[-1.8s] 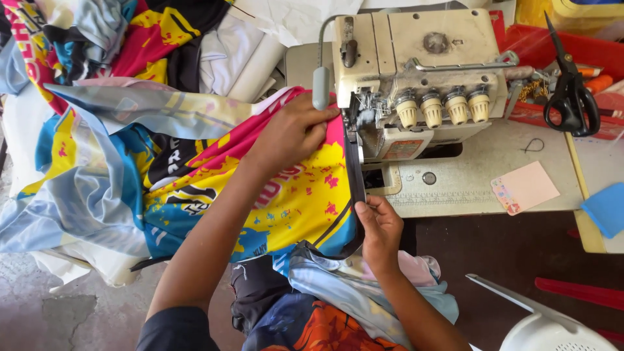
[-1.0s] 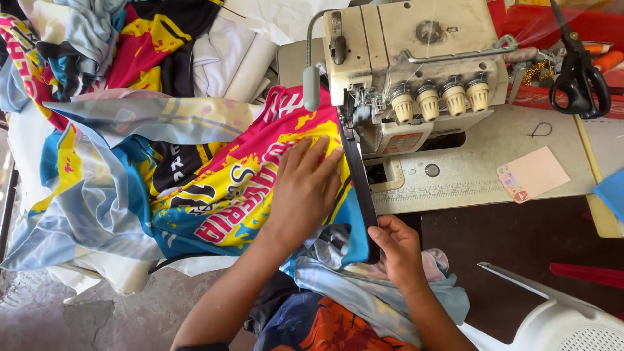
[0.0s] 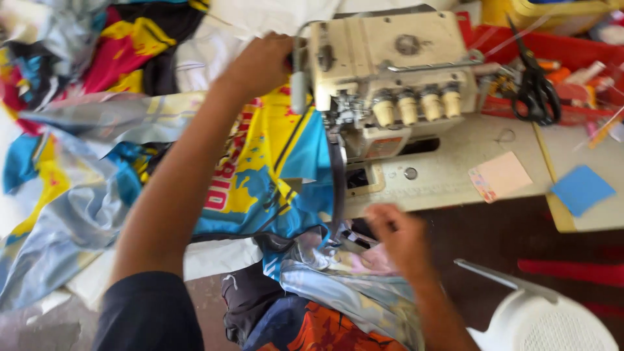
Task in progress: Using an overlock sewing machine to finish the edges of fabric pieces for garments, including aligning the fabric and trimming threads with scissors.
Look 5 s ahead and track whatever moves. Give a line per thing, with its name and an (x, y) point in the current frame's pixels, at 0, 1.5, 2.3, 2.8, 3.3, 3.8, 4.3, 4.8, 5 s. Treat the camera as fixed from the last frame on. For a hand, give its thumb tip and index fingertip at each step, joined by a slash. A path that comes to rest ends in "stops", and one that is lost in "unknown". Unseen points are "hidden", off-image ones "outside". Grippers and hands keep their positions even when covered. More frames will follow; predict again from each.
black scissors: (532, 80) (283, 282) (536, 153) (528, 75) stops
colorful printed jersey: (210, 171) (155, 205) (219, 173) (177, 170) (180, 171) (183, 167) (172, 161) (165, 167) (167, 160)
left hand: (284, 67)/(300, 45) (207, 232)/(209, 231) (298, 207)/(301, 187) (289, 156)/(290, 138) (321, 164)/(323, 149) (317, 151)/(318, 133) (305, 92)/(307, 77) (283, 66)/(279, 49) (293, 190)/(290, 174)
right hand: (377, 216)/(372, 212) (315, 313)/(308, 297) (514, 191)/(519, 170) (504, 116)/(508, 120) (347, 249)/(345, 226) (349, 249)/(347, 253) (342, 208)/(342, 208) (343, 172)/(340, 176) (348, 183)/(348, 176)

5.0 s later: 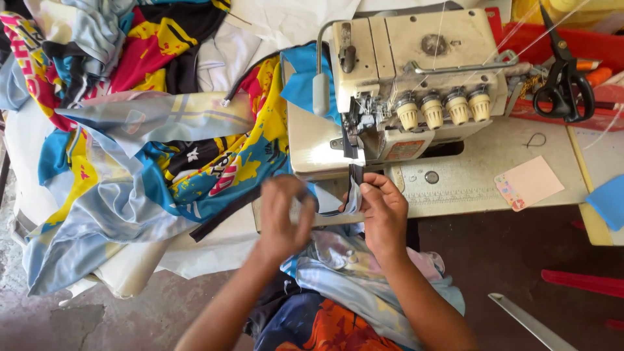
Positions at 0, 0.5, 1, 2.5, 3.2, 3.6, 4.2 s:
colorful printed jersey: (185, 161) (169, 186) (193, 189) (199, 184) (196, 205) (200, 202) (195, 193)
left hand: (309, 193)/(306, 178) (295, 232)/(292, 227) (339, 268)/(338, 277) (324, 193)/(324, 170) (340, 303)/(340, 309) (343, 224)/(350, 211) (331, 150)/(339, 134)
right hand: (364, 187)/(365, 180) (377, 193)/(374, 183) (351, 226)/(349, 223) (357, 193)/(375, 161) (359, 186)/(368, 165) (358, 263)/(354, 257) (359, 230)/(356, 233)

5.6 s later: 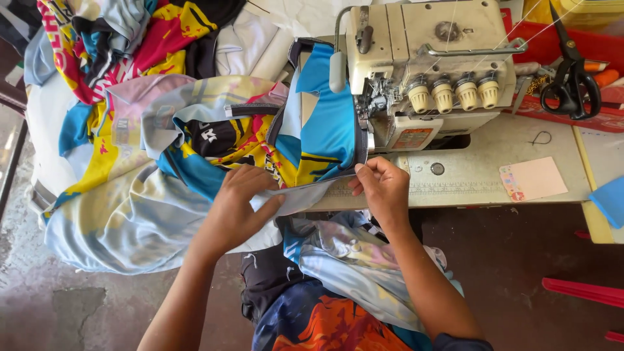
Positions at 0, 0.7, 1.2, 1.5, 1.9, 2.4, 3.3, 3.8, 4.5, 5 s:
colorful printed jersey: (200, 161) (227, 170) (229, 165) (231, 164) (226, 163) (235, 157) (216, 157) (204, 157) (196, 163) (190, 169)
left hand: (285, 204)/(284, 196) (353, 150)/(353, 130) (350, 126)/(352, 106) (345, 91)/(343, 74) (317, 60)/(322, 47) (355, 157)/(359, 139) (342, 100)/(347, 90) (329, 71)/(335, 66) (264, 86)/(264, 90) (272, 158)/(265, 173)
right hand: (356, 167)/(354, 176) (376, 234)/(376, 226) (372, 207)/(371, 207) (363, 175)/(362, 175) (361, 182)/(361, 188) (369, 201)/(362, 197) (364, 154)/(360, 161) (364, 130)/(377, 154) (575, 113)/(574, 108) (573, 75)/(593, 81)

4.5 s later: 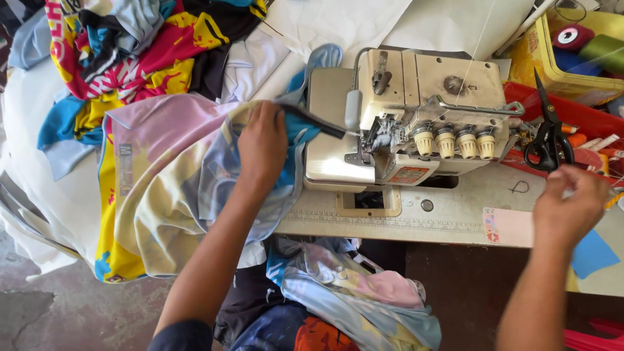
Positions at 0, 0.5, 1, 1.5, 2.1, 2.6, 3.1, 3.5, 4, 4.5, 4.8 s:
black scissors: (548, 132) (550, 136) (550, 137) (443, 306) (399, 251) (583, 166) (561, 144) stops
colorful printed jersey: (200, 180) (196, 188) (200, 187) (202, 187) (204, 183) (208, 151) (321, 169) (446, 203) (317, 298) stops
colorful printed jersey: hidden hidden hidden hidden hidden hidden hidden hidden (141, 63) (163, 55) (213, 125)
left hand: (279, 113)/(278, 116) (281, 185)/(272, 200) (281, 192)/(269, 173) (278, 187)/(274, 176) (284, 195)/(277, 171) (224, 114)/(199, 107) (198, 171)/(195, 151) (214, 250)/(238, 237) (124, 76)/(128, 94) (169, 22)/(169, 17) (292, 230)/(287, 234)
right hand: (559, 174)/(558, 170) (554, 137)/(569, 145) (544, 148)/(552, 161) (491, 345)/(441, 329) (416, 280)/(403, 282) (574, 192)/(574, 191) (464, 238)/(470, 190) (556, 347)/(549, 296) (342, 318)/(339, 294) (370, 285)/(363, 269) (356, 269)/(347, 256)

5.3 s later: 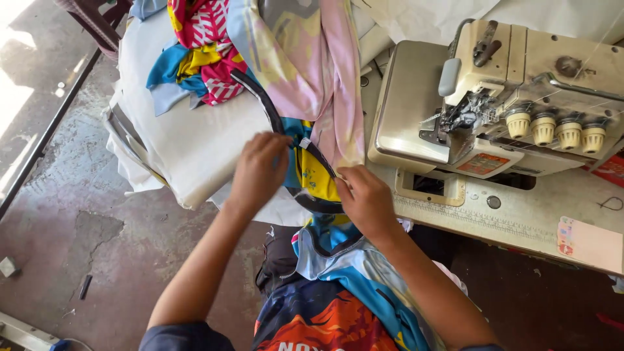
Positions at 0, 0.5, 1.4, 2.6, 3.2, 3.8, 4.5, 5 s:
colorful printed jersey: (302, 98) (316, 94) (347, 109) (353, 113) (349, 105) (361, 103) (358, 104) (344, 93)
left hand: (290, 155)/(295, 148) (319, 150)/(318, 147) (426, 158)/(442, 150) (432, 166)/(448, 149) (428, 117)/(442, 111) (432, 159)/(438, 146) (429, 153)/(442, 138) (421, 94)/(429, 87)
right hand: (336, 180)/(338, 174) (346, 192)/(353, 190) (410, 222)/(405, 222) (432, 238)/(426, 236) (436, 196)/(432, 195) (430, 238)/(427, 242) (423, 238)/(421, 237) (421, 222)/(424, 212)

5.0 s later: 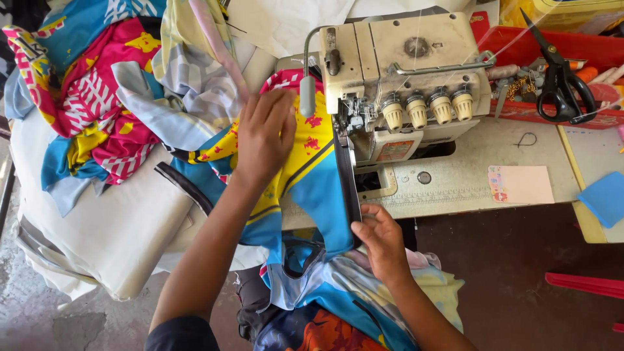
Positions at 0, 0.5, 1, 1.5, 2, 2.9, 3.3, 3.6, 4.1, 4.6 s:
colorful printed jersey: (224, 137) (245, 139) (238, 134) (244, 130) (234, 129) (214, 127) (231, 132) (226, 144) (245, 149) (245, 151)
left hand: (297, 114)/(302, 105) (322, 159)/(329, 142) (316, 140)/(320, 125) (338, 187)/(339, 168) (326, 130)/(328, 113) (299, 87)/(300, 67) (311, 221)/(307, 207) (269, 243)/(263, 244) (332, 215)/(333, 203) (338, 221)/(345, 186)
right hand: (354, 228)/(356, 216) (356, 232)/(353, 227) (345, 218)/(346, 212) (361, 245)/(355, 244) (352, 205)/(348, 208) (353, 170)/(363, 176) (374, 185)/(379, 180) (372, 188)/(369, 187) (350, 224)/(349, 219) (359, 232)/(357, 197)

